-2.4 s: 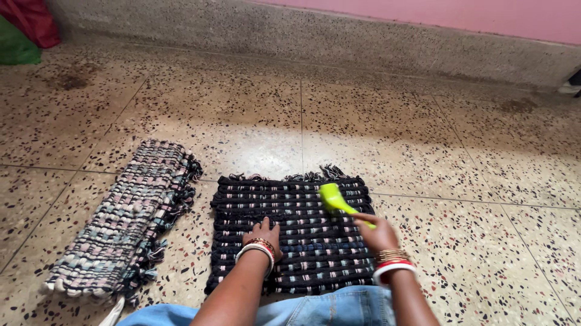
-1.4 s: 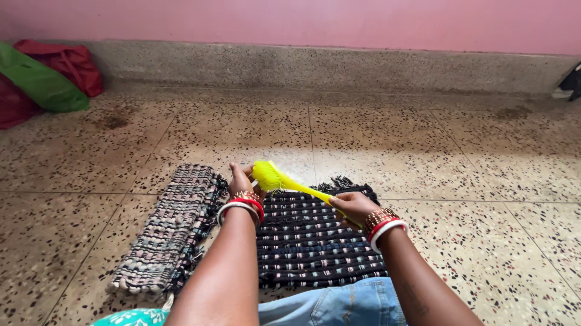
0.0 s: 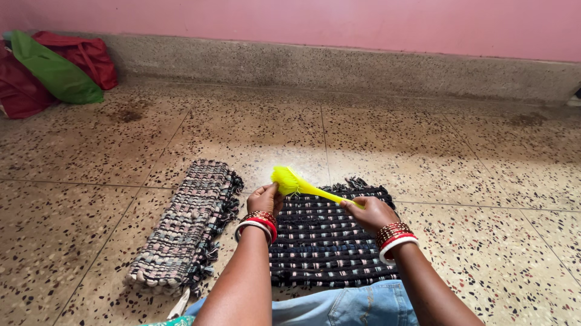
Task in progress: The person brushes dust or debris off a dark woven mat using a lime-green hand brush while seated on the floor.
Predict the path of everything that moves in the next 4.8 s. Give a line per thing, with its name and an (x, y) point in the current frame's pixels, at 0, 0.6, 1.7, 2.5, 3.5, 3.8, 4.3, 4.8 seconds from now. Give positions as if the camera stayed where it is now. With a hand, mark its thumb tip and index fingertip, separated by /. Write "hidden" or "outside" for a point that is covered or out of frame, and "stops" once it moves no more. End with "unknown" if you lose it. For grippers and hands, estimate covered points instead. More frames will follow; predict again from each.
lime-green hand brush: (310, 189) (323, 187) (308, 198) (303, 205) (297, 187) (278, 215) (283, 212) (290, 206)
left hand: (276, 183)/(277, 186) (253, 196)/(251, 195) (276, 197)/(278, 194) (265, 178)/(264, 194) (209, 186)/(221, 195) (214, 186)/(221, 195) (262, 180)/(253, 185) (268, 182)/(258, 190)
right hand: (341, 203)/(352, 208) (354, 200)/(364, 209) (340, 211)/(345, 211) (333, 218)/(336, 216) (312, 217)/(304, 208) (303, 227)/(292, 223) (312, 228)/(304, 223) (315, 221)/(310, 216)

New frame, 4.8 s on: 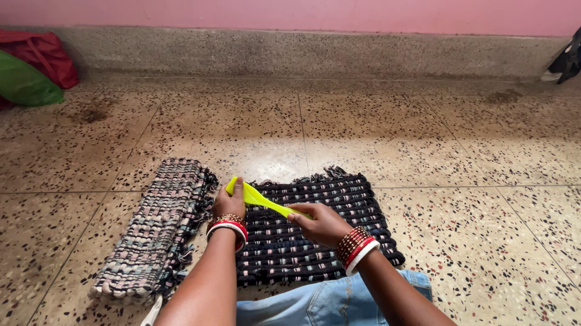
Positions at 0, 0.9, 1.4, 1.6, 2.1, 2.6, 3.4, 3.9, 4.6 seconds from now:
lime-green hand brush: (265, 202) (264, 204) (266, 208) (267, 203) (263, 207) (288, 207) (288, 212) (291, 211) (290, 217)
left hand: (242, 178)/(233, 186) (236, 183)/(236, 183) (243, 188)/(238, 187) (240, 188)/(239, 184) (235, 188)/(230, 178) (260, 198)/(261, 193) (243, 185)/(255, 190) (214, 194)/(206, 189) (264, 207)/(265, 199)
right hand: (290, 217)/(285, 212) (285, 220)/(284, 209) (285, 221)/(284, 211) (286, 221)/(286, 210) (292, 237)/(282, 218) (329, 221)/(316, 214) (329, 227)/(316, 218) stops

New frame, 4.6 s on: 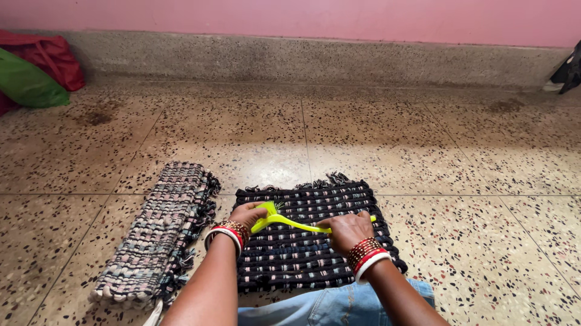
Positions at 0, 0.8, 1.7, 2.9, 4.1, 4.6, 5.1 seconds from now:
lime-green hand brush: (292, 223) (285, 225) (295, 218) (296, 219) (299, 217) (331, 204) (283, 218)
left hand: (267, 212)/(268, 204) (242, 206)/(243, 201) (258, 208)/(257, 195) (264, 209)/(261, 198) (249, 207)/(248, 203) (264, 202)/(262, 205) (274, 221)/(260, 212)
right hand: (334, 230)/(319, 226) (329, 227)/(308, 224) (335, 228)/(319, 222) (335, 230)/(319, 224) (338, 230)/(323, 223) (339, 225)/(340, 208) (303, 241)/(291, 229)

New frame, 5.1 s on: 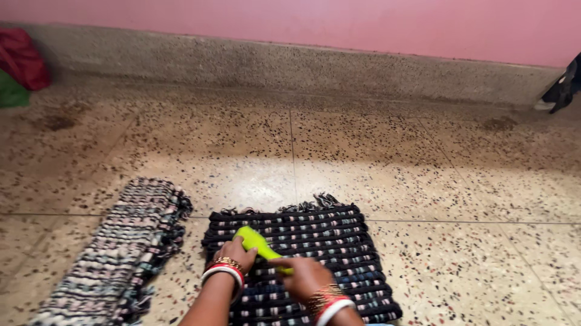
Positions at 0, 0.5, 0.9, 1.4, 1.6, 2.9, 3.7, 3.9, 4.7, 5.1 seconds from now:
lime-green hand brush: (265, 251) (281, 244) (377, 234) (371, 234) (374, 227) (345, 239) (343, 238) (283, 258) (321, 248) (271, 255)
dark woven mat: (290, 267) (295, 265) (298, 267) (297, 264) (296, 264) (298, 255) (294, 251) (297, 250) (293, 255) (292, 277)
left hand: (256, 250)/(240, 238) (266, 291)/(249, 260) (269, 298)/(253, 265) (272, 301)/(258, 269) (277, 300)/(258, 270) (278, 320)/(261, 269) (278, 303)/(259, 271) (280, 303)/(262, 271) (292, 315)/(288, 300) outside
right hand: (287, 279)/(274, 264) (296, 271)/(290, 261) (377, 249)/(375, 239) (366, 253)/(362, 242) (375, 252)/(373, 243) (352, 257)/(350, 250) (354, 259)/(350, 253) (300, 275)/(296, 266) (338, 266)/(331, 257) (285, 283)/(279, 270)

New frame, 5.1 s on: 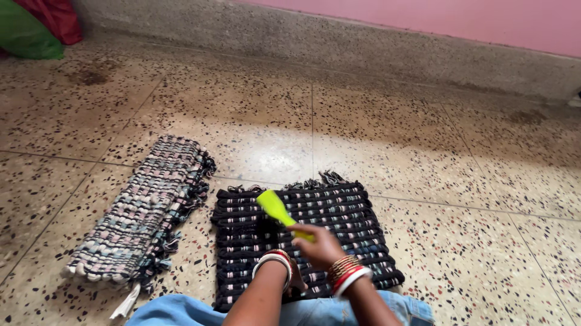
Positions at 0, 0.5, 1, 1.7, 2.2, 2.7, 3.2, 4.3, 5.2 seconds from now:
lime-green hand brush: (284, 216) (357, 204) (351, 203) (351, 204) (299, 226) (252, 227) (327, 214) (334, 215) (326, 222)
left hand: (304, 292)/(292, 294) (259, 244)/(244, 223) (260, 250)/(238, 222) (263, 254)/(247, 230) (269, 260)/(249, 229) (273, 253)/(256, 233) (284, 265)/(258, 235) (254, 239)/(234, 217) (272, 248)/(242, 222)
right hand: (295, 243)/(289, 231) (358, 222)/(356, 212) (353, 220)/(352, 213) (362, 221)/(360, 216) (320, 245)/(317, 240) (275, 244)/(270, 238) (342, 234)/(338, 229) (350, 234)/(345, 231) (345, 238)/(341, 236)

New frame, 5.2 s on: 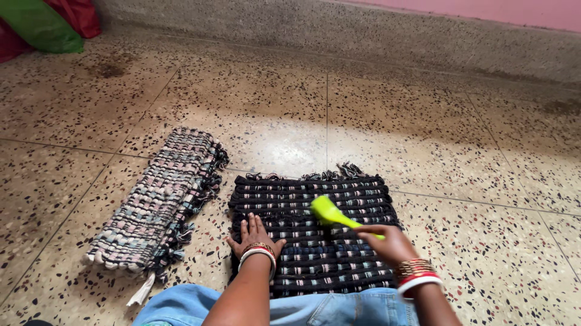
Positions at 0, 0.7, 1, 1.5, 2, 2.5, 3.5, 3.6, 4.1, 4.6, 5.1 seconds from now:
lime-green hand brush: (340, 218) (365, 211) (363, 211) (289, 221) (282, 216) (270, 214) (385, 208) (355, 207) (397, 212) (418, 223) (422, 227)
left hand: (284, 242)/(255, 216) (317, 239)/(304, 213) (293, 235)/(274, 212) (273, 239)/(249, 214) (270, 241)/(233, 219) (270, 243)/(232, 220) (299, 252)/(276, 219) (309, 256)/(286, 221) (322, 257)/(308, 222) (324, 255)/(310, 221) (323, 255)/(314, 225)
right hand: (360, 235)/(356, 233) (381, 231)/(377, 228) (379, 229)/(374, 227) (310, 238)/(307, 234) (301, 235)/(296, 231) (290, 237)/(284, 233) (391, 229)/(389, 225) (361, 228)/(358, 220) (405, 230)/(404, 224) (434, 243)/(430, 239) (442, 247)/(439, 244)

